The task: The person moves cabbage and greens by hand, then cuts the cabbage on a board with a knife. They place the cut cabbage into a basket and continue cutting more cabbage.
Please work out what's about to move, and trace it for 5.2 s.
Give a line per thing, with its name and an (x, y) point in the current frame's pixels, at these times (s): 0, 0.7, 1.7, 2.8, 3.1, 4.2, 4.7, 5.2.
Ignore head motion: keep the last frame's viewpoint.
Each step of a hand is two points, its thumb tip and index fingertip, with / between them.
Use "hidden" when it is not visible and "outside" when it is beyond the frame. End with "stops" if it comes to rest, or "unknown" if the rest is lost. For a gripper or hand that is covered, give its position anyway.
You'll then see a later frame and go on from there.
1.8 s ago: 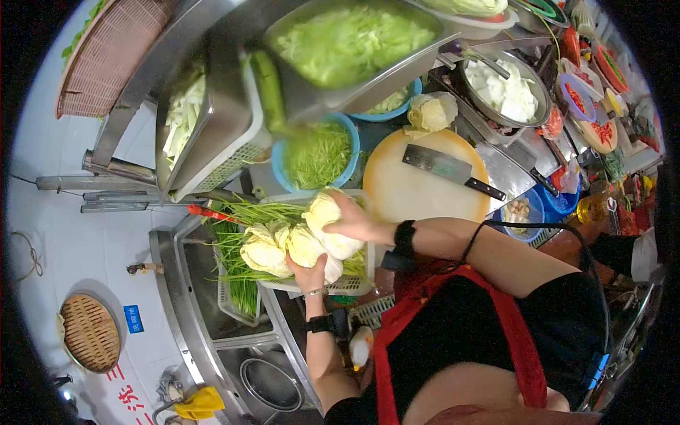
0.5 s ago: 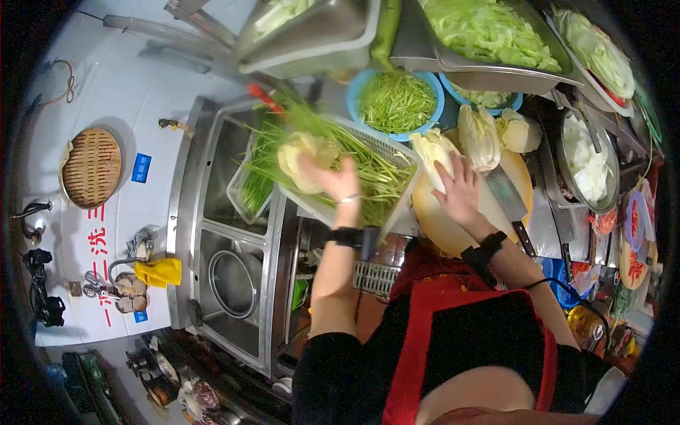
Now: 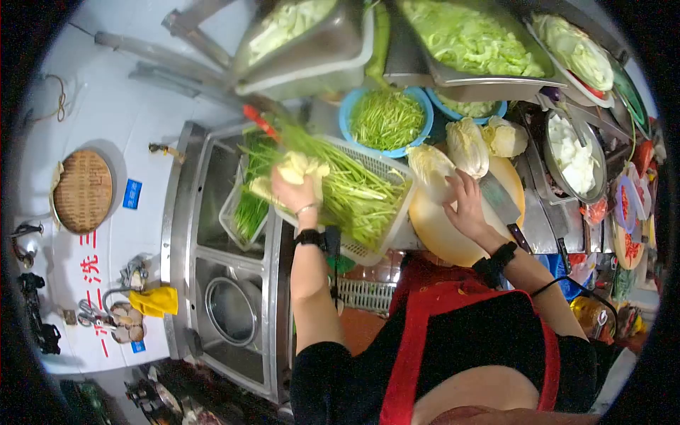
pale napa cabbage head: (433, 172) (449, 175) (449, 180) (433, 173) stops
pale napa cabbage head: (296, 174) (371, 174) (519, 189) (503, 185) stops
bunch of long light-green stalks: (338, 186) (338, 186) (326, 180) (323, 180) (319, 182) (318, 183) (310, 179) (312, 177)
left hand: (306, 177)/(273, 167) (326, 163)/(348, 143) (329, 192)/(335, 202) (329, 198)/(321, 206) (320, 194)/(329, 201) (328, 206)/(321, 209) (335, 193)/(328, 206) (334, 189)/(330, 203)
right hand: (449, 204)/(450, 178) (439, 208)/(436, 173) (504, 225)/(527, 194) (441, 186)/(444, 160) (379, 195)/(371, 179) (370, 184)/(375, 181) (339, 200)/(354, 187) (338, 197)/(341, 198)

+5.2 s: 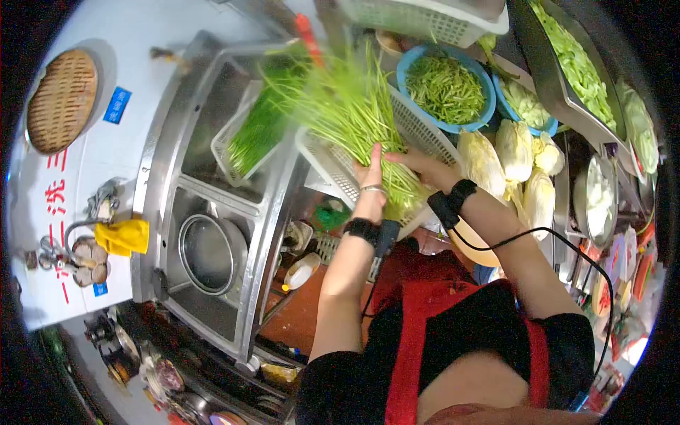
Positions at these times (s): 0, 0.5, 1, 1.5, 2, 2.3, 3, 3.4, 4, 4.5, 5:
bunch of long light-green stalks: (351, 122) (362, 120) (241, 125) (227, 118) (235, 127) stops
white slotted plastic basket: (382, 161) (382, 161) (382, 161) (382, 161) (382, 161) (382, 161) (380, 156) (374, 171) (275, 124) (271, 160) (423, 212)
left hand: (376, 144)/(359, 157) (386, 145)/(386, 149) (253, 140)/(253, 134) (232, 130)/(236, 134) (228, 138)/(216, 138) (265, 136)/(271, 132) (412, 181)/(417, 176) (389, 163)/(397, 158) (173, 124)/(192, 119) (211, 159)/(212, 154) (358, 108)/(369, 104)
right hand: (386, 155)/(381, 156) (396, 155)/(381, 158) (258, 150)/(249, 151) (227, 133)/(231, 136) (243, 124)/(255, 110) (355, 145)/(356, 137) (414, 211)/(415, 211) (421, 219)/(419, 217) (346, 166)/(344, 155) (328, 189)/(336, 191) (460, 277)/(464, 257)

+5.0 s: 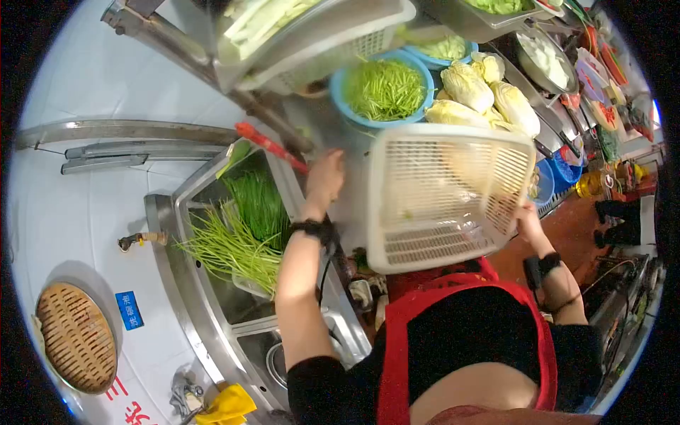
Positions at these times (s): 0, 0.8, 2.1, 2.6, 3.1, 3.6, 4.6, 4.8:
bunch of long light-green stalks: (236, 251) (244, 249) (249, 245) stops
white slotted plastic basket: (448, 197) (382, 209) (364, 198) stops
white perforated plastic basket: hidden hidden hidden hidden hidden hidden (547, 195) (564, 209)
cleaver with dark brown handle: (534, 142) (534, 142) (524, 134) (536, 125) (529, 135) stops
left hand: (336, 163)/(340, 153) (242, 264)/(236, 258) (482, 121)/(442, 128) (534, 130)/(538, 107) (534, 127)/(532, 108) (507, 235)/(504, 227) (459, 239)/(457, 231) (364, 279)/(363, 275)
right hand: (513, 215)/(503, 199) (443, 202)/(439, 198) (548, 158)/(540, 141) (556, 143)/(547, 130) (545, 153)/(541, 140) (518, 173)/(510, 176) (559, 222)/(555, 221) (568, 252)/(564, 247)

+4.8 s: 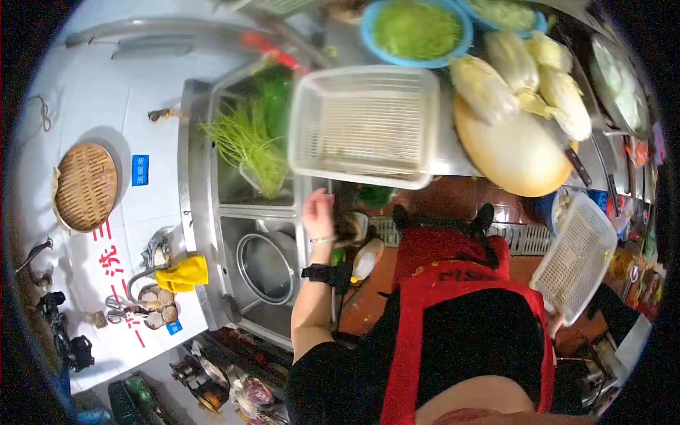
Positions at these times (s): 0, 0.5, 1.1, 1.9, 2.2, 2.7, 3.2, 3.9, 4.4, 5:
bunch of long light-green stalks: (250, 146) (236, 147) (250, 146) (254, 145) (245, 151) (183, 151) (288, 66) (329, 77) stops
white perforated plastic basket: (575, 256) (521, 205) (350, 112) (348, 83) (348, 83) (348, 83) (348, 83) (354, 95) (359, 92) (357, 101)
left hand: (322, 196)/(324, 193) (252, 161)/(243, 170) (240, 158)/(240, 169) (249, 150)/(255, 157) (240, 153)/(254, 154) (180, 159)/(196, 146) (290, 79)/(291, 72) (261, 166)/(257, 168) (272, 157)/(270, 165) (249, 112)/(259, 107)
right hand: (557, 305)/(556, 297) (533, 284)/(540, 263) (440, 159)/(442, 166) (257, 153)/(277, 143) (238, 159)/(245, 159) (189, 170)/(200, 150) (304, 99)/(319, 61) (373, 77)/(377, 48) (395, 99)/(400, 77) (383, 155)/(375, 143)

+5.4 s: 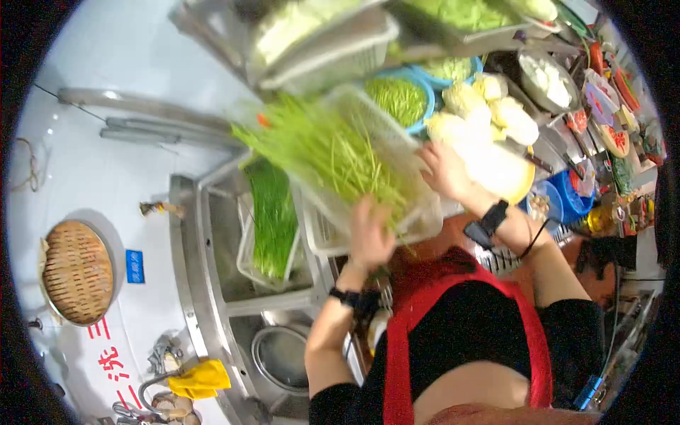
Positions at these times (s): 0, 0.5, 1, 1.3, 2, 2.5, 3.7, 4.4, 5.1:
pale napa cabbage head: (452, 132) (452, 132) (452, 132) (452, 132) (452, 132) (452, 132) (485, 176) (482, 176) (487, 154)
bunch of long light-green stalks: (335, 157) (335, 157) (306, 224) (241, 251) (253, 248) (256, 238) stops
white perforated plastic basket: (367, 165) (359, 167) (328, 226) (255, 252) (267, 247) (277, 251) stops
cleaver with dark brown handle: (525, 155) (525, 155) (525, 155) (525, 155) (525, 155) (521, 150) (532, 165) (512, 164) (555, 163)
left hand: (384, 226)/(381, 204) (366, 201)/(361, 199) (273, 285)/(253, 276) (252, 303)/(245, 292) (262, 277)/(255, 275) (450, 180)/(432, 167) (487, 156)/(467, 169) (487, 164)/(460, 174) (511, 173)/(511, 146)
right hand: (424, 171)/(422, 156) (423, 175)/(425, 171) (393, 221)/(389, 219) (307, 235)/(306, 232) (490, 232)/(490, 230) (537, 172)/(536, 160) (558, 194)/(553, 178) (534, 191)/(531, 182) (575, 197)/(573, 187)

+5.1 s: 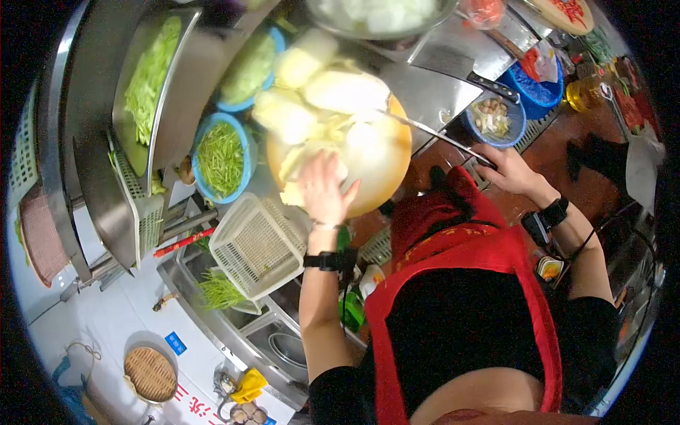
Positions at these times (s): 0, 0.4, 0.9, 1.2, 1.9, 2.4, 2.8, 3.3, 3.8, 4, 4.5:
pale napa cabbage head: (314, 173) (316, 173) (315, 170) (312, 182) (310, 185) (310, 186) (310, 189) (321, 195) (331, 182) (340, 186) (348, 188)
cleaver with dark brown handle: (427, 130) (519, 103) (421, 116) (354, 157) (300, 192) (290, 198) (307, 195) (340, 190) (374, 152) (380, 161) (359, 184)
left hand: (355, 180)/(335, 153) (401, 155)/(400, 141) (344, 169)/(312, 166) (338, 205)/(316, 199) (332, 207)/(312, 202) (332, 207)/(311, 200) (333, 206)/(311, 200) (344, 207)/(321, 202) (340, 203)/(322, 175) (354, 205)/(326, 186) (363, 201)/(325, 191)
right hand: (478, 171)/(473, 154) (530, 165)/(532, 146) (480, 156)/(475, 138) (423, 167)/(417, 151) (367, 189)/(374, 172) (355, 190)/(364, 171) (345, 193)/(350, 178) (401, 189)/(401, 173) (426, 142)/(428, 128) (438, 161)/(440, 146) (424, 185)/(430, 168)

